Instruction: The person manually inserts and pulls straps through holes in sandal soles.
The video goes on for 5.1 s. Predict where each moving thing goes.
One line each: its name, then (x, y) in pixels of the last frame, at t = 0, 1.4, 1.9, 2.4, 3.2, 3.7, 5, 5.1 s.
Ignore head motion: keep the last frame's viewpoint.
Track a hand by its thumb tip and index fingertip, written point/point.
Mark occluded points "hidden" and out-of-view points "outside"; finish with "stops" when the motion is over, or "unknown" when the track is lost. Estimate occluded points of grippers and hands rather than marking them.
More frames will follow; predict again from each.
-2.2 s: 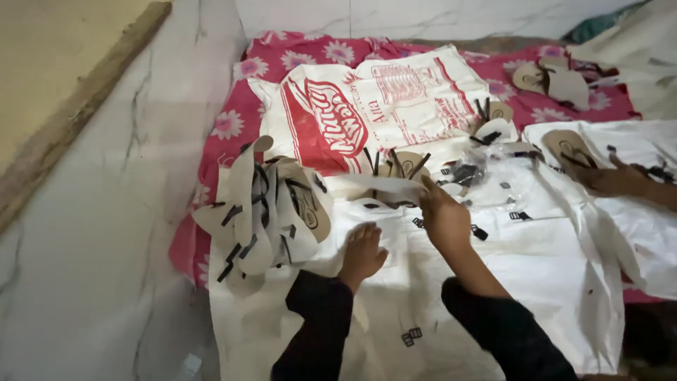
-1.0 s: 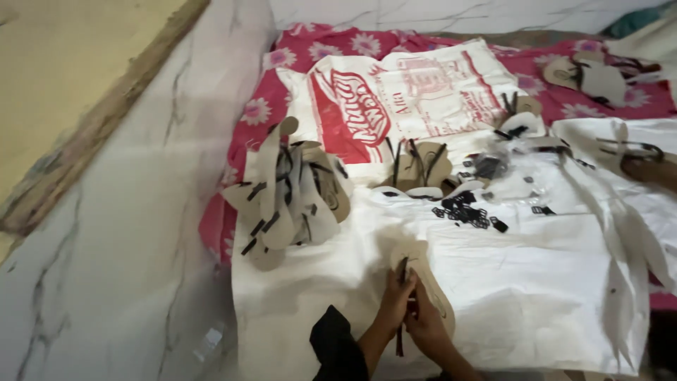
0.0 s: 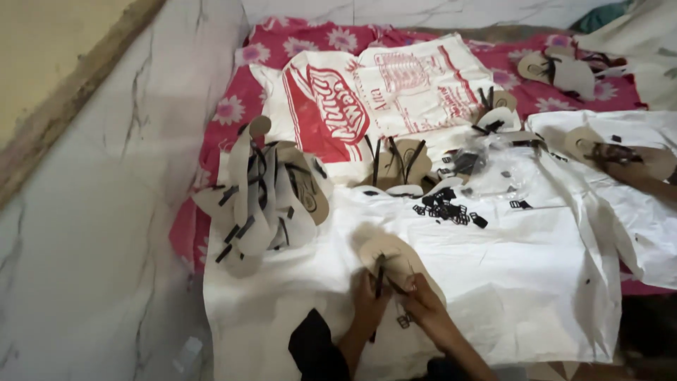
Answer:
tan sandal with black straps: (400, 277) (365, 283) (376, 288) (375, 290) (374, 290) (374, 291) (370, 264) (372, 262)
left hand: (389, 288)/(379, 283) (378, 286)/(374, 275) (379, 291)/(373, 277) (376, 285)/(372, 290) (373, 282)/(371, 283) (376, 285)/(377, 286) (365, 267)/(369, 279) (361, 266)/(368, 267)
right hand: (404, 298)/(408, 290) (384, 293)/(384, 286) (395, 289)/(389, 282) (393, 289)/(392, 285) (389, 293)/(386, 295) (390, 293)/(391, 288) (371, 298)/(372, 302) (372, 298)/(374, 306)

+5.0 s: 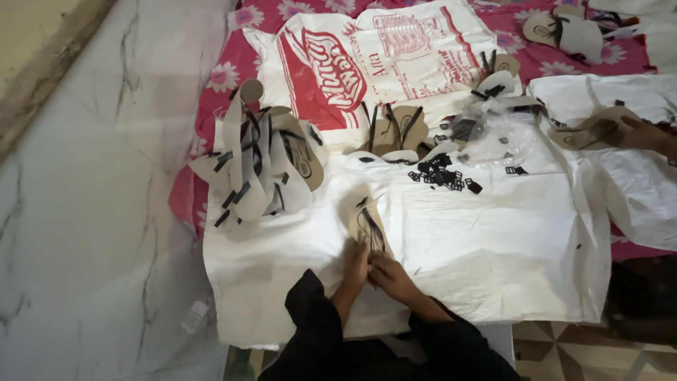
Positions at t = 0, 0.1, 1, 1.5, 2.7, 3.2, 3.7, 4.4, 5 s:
tan sandal with black straps: (369, 235) (371, 233) (370, 231) (377, 230) (390, 181) (315, 139) (308, 157) stops
tan sandal with black straps: hidden hidden hidden hidden hidden hidden hidden (372, 167) (347, 231)
left hand: (364, 239)/(368, 250) (360, 238)/(367, 238) (370, 246)/(376, 247) (379, 247)/(382, 252) (367, 241)/(380, 244) (364, 265)/(370, 266) (382, 245)/(382, 245) (377, 245)/(368, 235) (359, 242)/(366, 247)
right hand: (369, 268)/(370, 271) (371, 268)/(372, 275) (385, 250)/(387, 245) (390, 258)/(387, 240) (405, 217)/(403, 210) (313, 193)/(310, 161) (354, 192)/(361, 159) (405, 178)/(406, 167) (378, 245)/(378, 233)

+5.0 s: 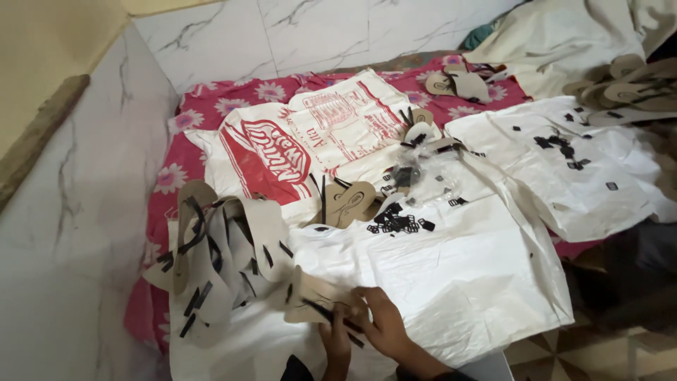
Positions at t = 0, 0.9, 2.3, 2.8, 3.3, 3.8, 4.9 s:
tan sandal with black straps: (323, 300) (344, 293) (343, 293) (342, 296) (346, 294) (335, 290) (342, 291)
left hand: (338, 307)/(345, 310) (374, 320)/(374, 314) (360, 312)/(354, 313) (362, 315)/(361, 324) (367, 313)/(368, 324) (346, 305)/(353, 306) (364, 319)/(358, 312)
right hand: (355, 308)/(353, 295) (379, 302)/(376, 297) (371, 317)/(368, 310) (370, 312)/(370, 305) (366, 316)/(365, 314) (358, 326)/(353, 326) (365, 310)/(363, 300)

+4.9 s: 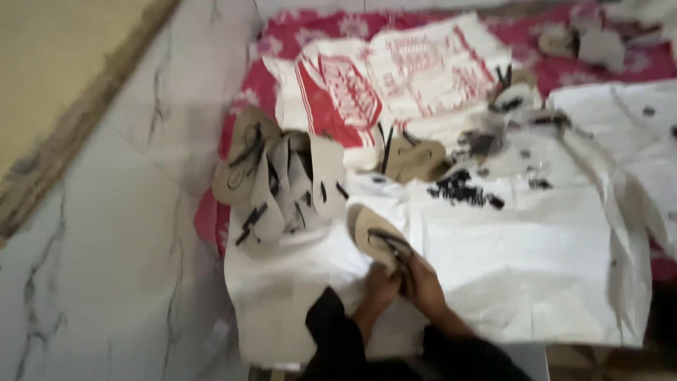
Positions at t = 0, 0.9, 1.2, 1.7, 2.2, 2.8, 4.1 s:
tan sandal with black straps: (385, 241) (371, 242) (381, 242) (382, 242) (379, 239) (390, 247) (400, 235)
left hand: (401, 273)/(397, 265) (389, 264)/(390, 256) (393, 270)/(398, 269) (392, 268)/(395, 260) (398, 259)/(393, 253) (389, 261)/(391, 250) (399, 255)/(401, 266)

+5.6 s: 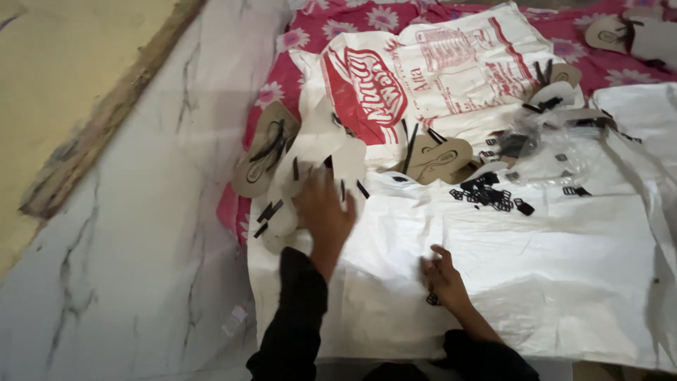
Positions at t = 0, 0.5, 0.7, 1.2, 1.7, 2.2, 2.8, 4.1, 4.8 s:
tan sandal with black straps: (315, 143) (305, 156) stops
tan sandal with black straps: (438, 160) (432, 163) (436, 177) (437, 248) (430, 286) (415, 280) (400, 274) (396, 279) (407, 281)
small black buckles: (433, 300) (433, 300) (433, 300) (433, 300) hidden hidden hidden (466, 248) hidden
left hand: (348, 193)/(326, 171) (416, 192)/(401, 172) (407, 206)/(411, 197) (390, 271)/(396, 266) (384, 257)/(388, 255) (402, 266)/(395, 246) (388, 259)/(390, 253) (380, 264)/(383, 255) (396, 272)/(396, 258)
right hand: (427, 263)/(433, 247) (428, 263)/(431, 248) (436, 258)/(435, 247) (470, 248)/(444, 247) (445, 246)/(424, 253) (428, 255)/(423, 242) (422, 299)/(421, 283) (472, 241)/(463, 240) (416, 298)/(408, 281)

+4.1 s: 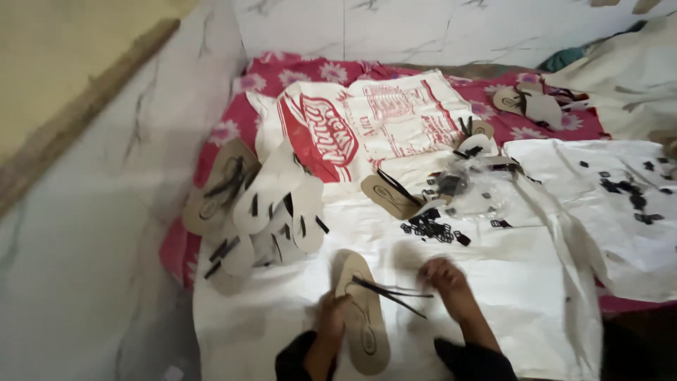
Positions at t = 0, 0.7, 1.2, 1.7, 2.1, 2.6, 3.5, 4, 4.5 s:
tan sandal with black straps: (362, 312) (374, 313) (378, 307) (389, 316) (375, 314) (380, 319) stops
left hand: (348, 296)/(351, 287) (366, 303)/(366, 289) (369, 298)/(370, 292) (373, 311)/(372, 307) (378, 314)/(379, 314) (378, 308)/(372, 319) (385, 325)/(387, 321) stops
right hand: (436, 269)/(428, 268) (388, 328)/(380, 311) (376, 340)/(372, 314) (404, 314)/(420, 287) (395, 318)/(398, 291) (401, 319)/(408, 315) (399, 314)/(396, 313) (389, 325)/(385, 332) (397, 321)/(392, 325)

